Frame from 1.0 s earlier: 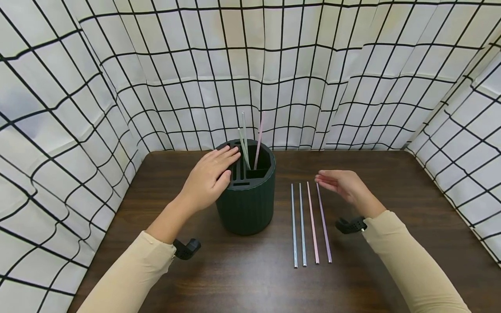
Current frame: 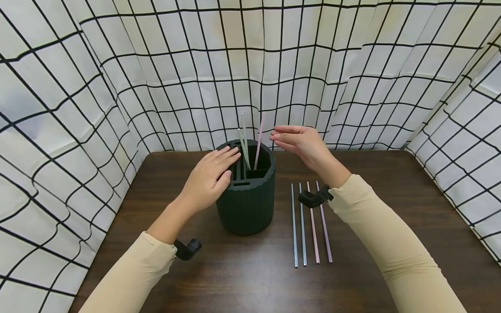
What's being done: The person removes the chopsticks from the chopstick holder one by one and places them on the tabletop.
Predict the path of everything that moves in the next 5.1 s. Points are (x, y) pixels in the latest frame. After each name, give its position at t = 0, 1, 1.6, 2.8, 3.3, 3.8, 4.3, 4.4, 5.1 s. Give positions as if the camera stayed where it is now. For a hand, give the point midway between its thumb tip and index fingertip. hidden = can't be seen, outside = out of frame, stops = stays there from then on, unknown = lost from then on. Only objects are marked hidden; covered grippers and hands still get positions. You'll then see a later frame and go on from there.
pink chopstick: (259, 143) (258, 142) (281, 120) (343, 158) (348, 182) (348, 208) (340, 215) (339, 216) (335, 219)
right hand: (265, 133) (248, 126) (279, 92) (343, 119) (342, 147) (335, 172) (326, 182) (324, 183) (318, 186)

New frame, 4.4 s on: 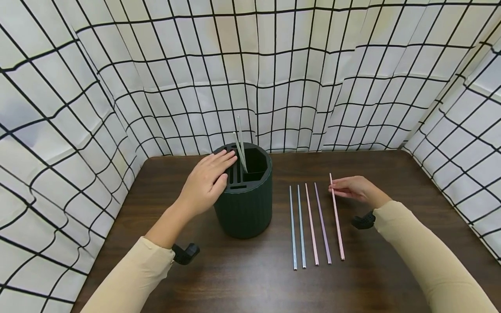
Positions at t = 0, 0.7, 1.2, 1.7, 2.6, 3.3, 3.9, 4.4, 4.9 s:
pale green chopstick: (240, 153) (240, 153) (240, 153) (240, 153) (240, 152) (289, 121) (353, 147) (349, 194) (346, 212)
right hand: (321, 184) (316, 187) (305, 150) (261, 140) (230, 152) (290, 109) (354, 120) (338, 164) (332, 183)

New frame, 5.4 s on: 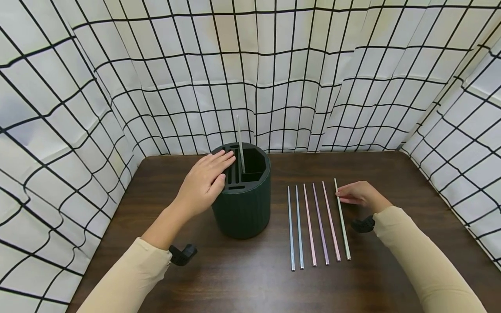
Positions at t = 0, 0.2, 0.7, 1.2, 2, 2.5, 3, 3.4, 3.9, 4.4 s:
pale green chopstick: (240, 144) (240, 144) (240, 144) (240, 144) (240, 144) (240, 145) (246, 138) (262, 124) (295, 98) (342, 110)
right hand: (326, 192) (324, 193) (321, 178) (277, 146) (234, 135) (229, 136) (236, 125) (256, 105) (298, 69) (345, 70)

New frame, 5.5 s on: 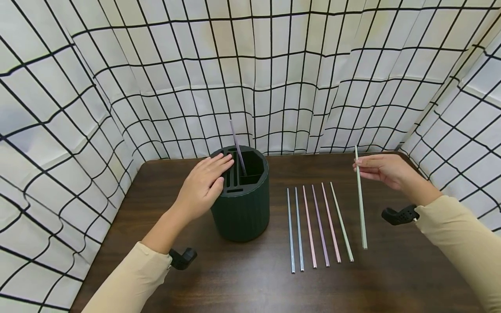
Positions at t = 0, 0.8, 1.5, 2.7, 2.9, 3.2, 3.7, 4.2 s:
pale green chopstick: (361, 197) (355, 219) (352, 221) (359, 246) stops
purple chopstick: (238, 148) (238, 148) (238, 148) (238, 148) (238, 148) (238, 147) (252, 138) hidden
right hand: (345, 162) (334, 187) (331, 189) (242, 138) (232, 138) (224, 139) (240, 123) unknown

